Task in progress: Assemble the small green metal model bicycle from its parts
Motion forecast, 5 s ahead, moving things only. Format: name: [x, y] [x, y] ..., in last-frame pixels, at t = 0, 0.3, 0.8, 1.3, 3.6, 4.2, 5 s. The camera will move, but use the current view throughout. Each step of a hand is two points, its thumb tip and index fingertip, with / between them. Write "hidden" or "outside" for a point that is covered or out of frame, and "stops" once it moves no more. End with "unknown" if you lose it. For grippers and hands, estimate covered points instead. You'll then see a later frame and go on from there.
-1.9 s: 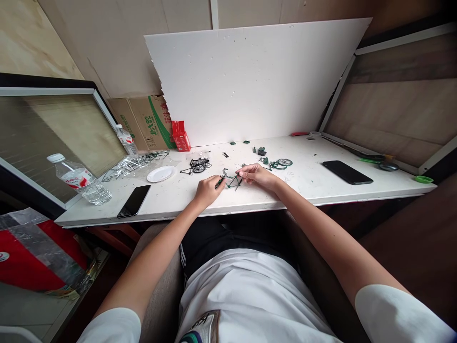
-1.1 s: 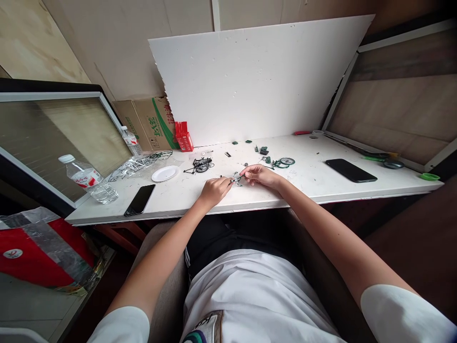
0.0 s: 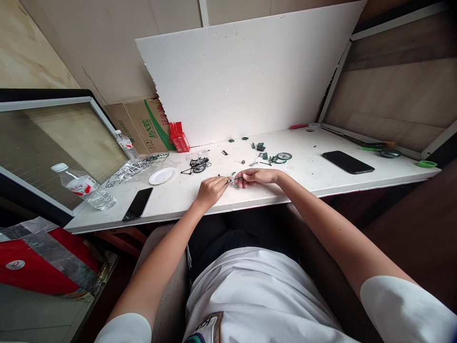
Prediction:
green model bicycle frame with wheel: [233, 179] [234, 181] [231, 177] [227, 177] hidden [220, 214] [219, 189]
left hand: [228, 183]/[230, 182] [228, 183]/[229, 182] [227, 180]/[227, 180] [228, 182]/[224, 178] [215, 223]/[236, 234] [222, 199]/[221, 199] [221, 172]/[223, 179]
right hand: [241, 179]/[235, 184] [241, 179]/[237, 185] [239, 180]/[236, 184] [231, 174]/[235, 182] unknown

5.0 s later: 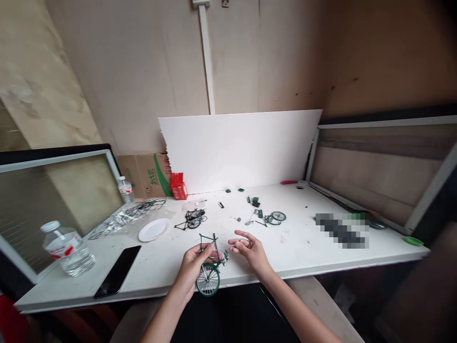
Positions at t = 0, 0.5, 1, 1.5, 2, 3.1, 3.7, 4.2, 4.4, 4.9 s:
green model bicycle frame with wheel: [211, 265] [210, 259] [217, 262] [222, 262] [221, 265] [217, 265] [220, 259] [215, 246] [224, 238] [229, 238]
left hand: [215, 245]/[217, 249] [212, 240]/[211, 241] [222, 245]/[223, 249] [229, 245]/[232, 250] [226, 247]/[229, 252] [227, 253]/[228, 259] [220, 242]/[225, 245] [209, 236]/[212, 232] [211, 238]/[214, 236] [218, 245]/[219, 244]
right hand: [236, 240]/[236, 232] [234, 234]/[234, 235] [233, 240]/[229, 235] [236, 237]/[232, 235] [233, 244]/[231, 243] [227, 249]/[227, 248] [236, 230]/[225, 233] [224, 250]/[225, 233] [232, 238]/[235, 228] [238, 231]/[239, 226]

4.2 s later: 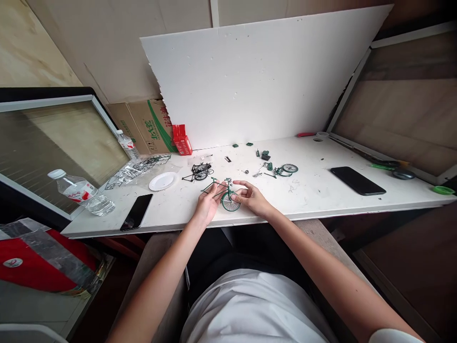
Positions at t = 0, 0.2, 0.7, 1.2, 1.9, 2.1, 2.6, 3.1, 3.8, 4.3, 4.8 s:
green model bicycle frame with wheel: [224, 193] [232, 187] [237, 187] [234, 184] [235, 187] [234, 187] [234, 186] [232, 186] [232, 190] stops
left hand: [217, 184]/[219, 182] [219, 186]/[222, 185] [227, 192]/[227, 191] [226, 193]/[226, 191] [229, 194]/[228, 192] [230, 194]/[228, 192] [232, 193]/[228, 190] [234, 193]/[230, 194] [236, 197]/[227, 189] [237, 197]/[236, 197] [236, 197]/[234, 197]
right hand: [233, 196]/[233, 182] [240, 186]/[244, 178] [247, 180]/[248, 176] [273, 181]/[271, 168] [273, 183]/[265, 176] [270, 180]/[260, 179] [246, 178]/[244, 181] [240, 182]/[238, 183] [239, 185]/[237, 187] [236, 188]/[234, 185] [237, 187]/[237, 193]

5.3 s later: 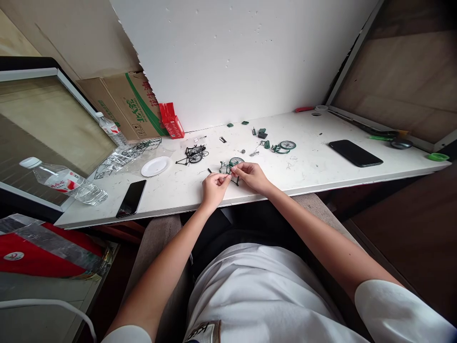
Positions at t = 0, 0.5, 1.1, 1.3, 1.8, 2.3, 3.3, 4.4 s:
left hand: [232, 176]/[230, 177] [231, 174]/[229, 175] [229, 172]/[227, 174] [225, 170]/[223, 172] [210, 164]/[208, 168] [210, 166]/[208, 170] [216, 171]/[214, 173] [234, 185]/[232, 186]
right hand: [232, 167]/[232, 174] [234, 165]/[234, 172] [233, 166]/[235, 173] [236, 162]/[236, 169] [238, 174]/[240, 180] [237, 176]/[238, 179] [239, 178]/[237, 179] [233, 169]/[234, 173]

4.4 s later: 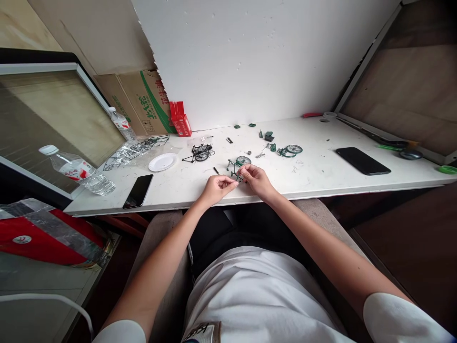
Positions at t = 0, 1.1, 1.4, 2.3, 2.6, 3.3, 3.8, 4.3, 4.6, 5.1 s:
right hand: [240, 168]/[239, 173] [236, 173]/[237, 177] [236, 173]/[237, 177] [236, 174]/[237, 177] [236, 173]/[237, 176] [236, 173]/[237, 178] [235, 174]/[237, 179] stops

